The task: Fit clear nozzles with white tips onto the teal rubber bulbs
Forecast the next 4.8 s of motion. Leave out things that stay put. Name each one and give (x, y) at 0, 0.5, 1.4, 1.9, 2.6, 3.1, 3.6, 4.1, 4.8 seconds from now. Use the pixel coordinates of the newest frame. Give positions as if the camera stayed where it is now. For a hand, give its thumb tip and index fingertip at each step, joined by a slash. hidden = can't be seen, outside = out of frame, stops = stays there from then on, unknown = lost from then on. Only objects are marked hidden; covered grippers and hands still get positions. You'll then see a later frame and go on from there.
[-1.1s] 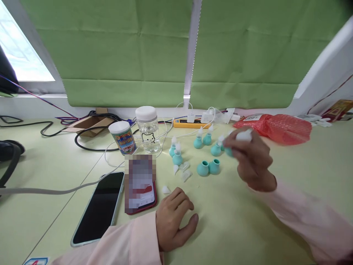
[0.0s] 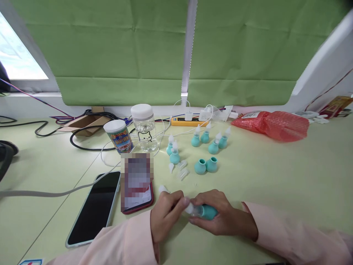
teal rubber bulb: (209, 213) (211, 207) (204, 218) (199, 215) (205, 204) (203, 205) (203, 214) (214, 185) (195, 152)
white nozzle tip: (188, 207) (179, 194) (175, 177) stops
clear plastic nozzle: (197, 211) (198, 203) (193, 195) (192, 191) (199, 181) (187, 201) (188, 212) (185, 203) (185, 185)
left hand: (191, 197)/(181, 216) (185, 190)/(180, 199) (191, 201)/(194, 200) (187, 198)/(192, 199) (183, 192)/(186, 198) (179, 192)/(185, 190) (194, 202)/(184, 223) (191, 199)/(186, 205) (182, 201)/(190, 192)
right hand: (192, 220)/(194, 207) (195, 212)/(197, 201) (196, 193)/(183, 186) (195, 195)/(186, 183) (201, 189)/(196, 178) (190, 212)/(193, 202) (191, 228)/(193, 218) (205, 191)/(205, 181) (196, 148)/(197, 145)

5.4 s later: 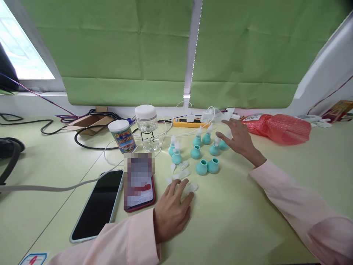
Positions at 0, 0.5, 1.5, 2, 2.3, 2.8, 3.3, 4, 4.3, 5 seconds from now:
teal rubber bulb: (215, 149) (215, 150) (183, 221) (181, 217) (180, 215) (178, 211) (176, 217) (177, 215) (174, 222) (173, 217)
teal rubber bulb: (223, 145) (223, 141) (219, 245) (209, 233) (204, 228) (198, 221) (190, 227) (191, 239) (192, 219) (189, 212)
white nozzle tip: hidden hidden hidden hidden (204, 212) (202, 181) stops
white nozzle tip: hidden hidden hidden hidden hidden (184, 188) (188, 185) (196, 176) hidden hidden
clear plastic nozzle: hidden hidden hidden hidden hidden (189, 199) (189, 199) (192, 206) (188, 190) (190, 185)
clear plastic nozzle: hidden hidden hidden hidden hidden (180, 204) (180, 200) (180, 207) (178, 196) (175, 191)
left hand: (186, 206)/(194, 195) (188, 207)/(192, 189) (207, 243)/(204, 233) unknown
right hand: (217, 134)/(222, 123) (218, 136)/(222, 142) (192, 217)/(185, 216) (181, 244)/(179, 242) (188, 191)/(193, 231) (203, 179)/(203, 186) (206, 184)/(205, 181) (191, 163)/(205, 177) (184, 163)/(191, 163) (197, 193)/(194, 185)

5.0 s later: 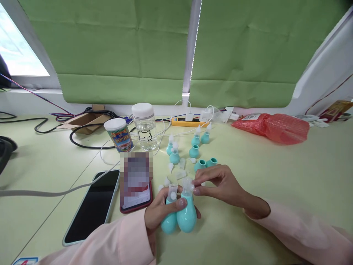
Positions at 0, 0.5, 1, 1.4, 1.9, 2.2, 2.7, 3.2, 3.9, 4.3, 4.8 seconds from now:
teal rubber bulb: (169, 220) (167, 221) (165, 222) (169, 217) (172, 223) (174, 226) (174, 227) (171, 223) stops
teal rubber bulb: (186, 215) (184, 213) (182, 214) (184, 201) (188, 210) (189, 215) (189, 216) (186, 208) (189, 222) (194, 225) (188, 208)
clear plastic nozzle: (188, 185) (186, 183) (187, 184) (180, 177) (185, 184) (185, 184) (187, 185) (188, 185) (196, 194) (199, 193) (217, 144)
clear plastic nozzle: (173, 192) (171, 190) (172, 190) (171, 187) (176, 193) (177, 196) (179, 197) (173, 195) (177, 204) (179, 212) (176, 198)
left hand: (188, 201)/(189, 198) (183, 193)/(187, 198) (184, 192)/(191, 202) (183, 186)/(187, 189) (196, 207)/(192, 202) (199, 213)/(192, 210) (200, 214)/(193, 207) (194, 217)/(188, 198) (200, 217)/(187, 220) (202, 228)/(201, 229) (198, 213)/(194, 203)
right hand: (195, 194)/(192, 186) (196, 189)/(193, 188) (198, 184)/(198, 189) (197, 172)/(196, 176) (190, 194)/(187, 195) (188, 200)/(183, 201) (190, 206)/(186, 204) (195, 170)/(196, 174) (184, 200)/(203, 203) (190, 182)/(202, 193) (209, 145)/(219, 148)

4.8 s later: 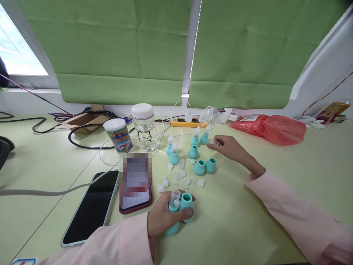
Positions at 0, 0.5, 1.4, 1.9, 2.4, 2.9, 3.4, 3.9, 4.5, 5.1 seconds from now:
teal rubber bulb: (172, 222) (171, 222) (174, 202) (181, 217) (179, 217) (176, 204) (171, 201) (174, 206) (219, 141) (213, 143)
teal rubber bulb: (187, 208) (185, 206) (192, 206) (194, 209) (196, 212) (178, 180) (180, 184) (188, 213) (227, 146) (221, 149)
clear plastic nozzle: (216, 144) (213, 155) stops
clear plastic nozzle: (175, 198) (174, 196) (185, 192) (192, 209) (197, 187) (194, 186) (191, 185) (188, 185) stops
left hand: (197, 213)/(193, 203) (195, 216)/(192, 201) (197, 211)/(192, 209) (198, 225)/(195, 225) (197, 223)/(201, 203) (183, 204)/(181, 173) (184, 197)/(181, 173) (195, 230)/(180, 173) (179, 193)/(183, 183) (182, 199)/(186, 187)
right hand: (208, 146)/(218, 149) (211, 141)/(214, 139) (185, 202)/(188, 194) (188, 208)/(199, 216) (195, 172)/(205, 186) (189, 168)/(186, 163) (187, 193)/(181, 182) (185, 215)/(182, 212) (226, 141)/(227, 142) (221, 144)/(222, 132)

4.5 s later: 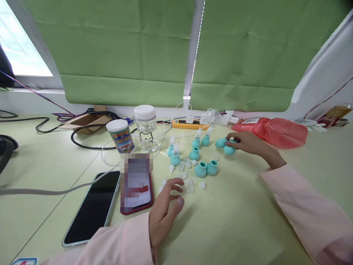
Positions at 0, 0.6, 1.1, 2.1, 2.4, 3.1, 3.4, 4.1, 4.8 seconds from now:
teal rubber bulb: (229, 149) (223, 151) stops
teal rubber bulb: (196, 143) (196, 143) (196, 143) (174, 216) (172, 214) (173, 213) (179, 213) (174, 219) (172, 217)
white nozzle tip: (199, 132) (199, 132) (198, 132) (187, 194) (186, 189) hidden hidden hidden hidden
left hand: (181, 195)/(185, 185) (183, 200)/(188, 188) (184, 203)/(189, 196) (190, 202)/(184, 217) (188, 199)/(184, 213) (181, 191)/(185, 190) (186, 194)/(182, 190) (188, 199)/(179, 195) (185, 194)/(181, 193)
right hand: (227, 143)/(229, 144) (222, 146)/(223, 134) (196, 133)/(199, 134) (183, 180)/(198, 193) (181, 177)/(198, 185) (187, 166)/(192, 168) (186, 191)/(184, 189) (190, 190)/(189, 194) (190, 186)/(188, 190)

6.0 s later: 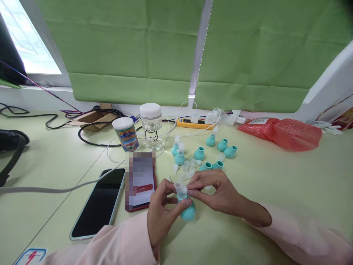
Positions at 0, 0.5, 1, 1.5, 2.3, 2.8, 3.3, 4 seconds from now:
teal rubber bulb: (188, 211) (186, 211) (186, 214) (186, 213) (186, 218) (184, 218) (183, 215) (179, 203)
left hand: (190, 198)/(179, 195) (192, 204)/(181, 201) (190, 203)/(180, 199) (189, 199)/(178, 197) (188, 199)/(178, 198) (187, 197)/(178, 198) (186, 190)/(176, 195) (186, 192)/(188, 187)
right hand: (189, 193)/(184, 194) (192, 196)/(189, 199) (193, 194)/(193, 200) (189, 194)/(187, 194) (194, 195)/(190, 197) (190, 194)/(187, 196) (192, 191)/(188, 193) (195, 167)/(193, 170)

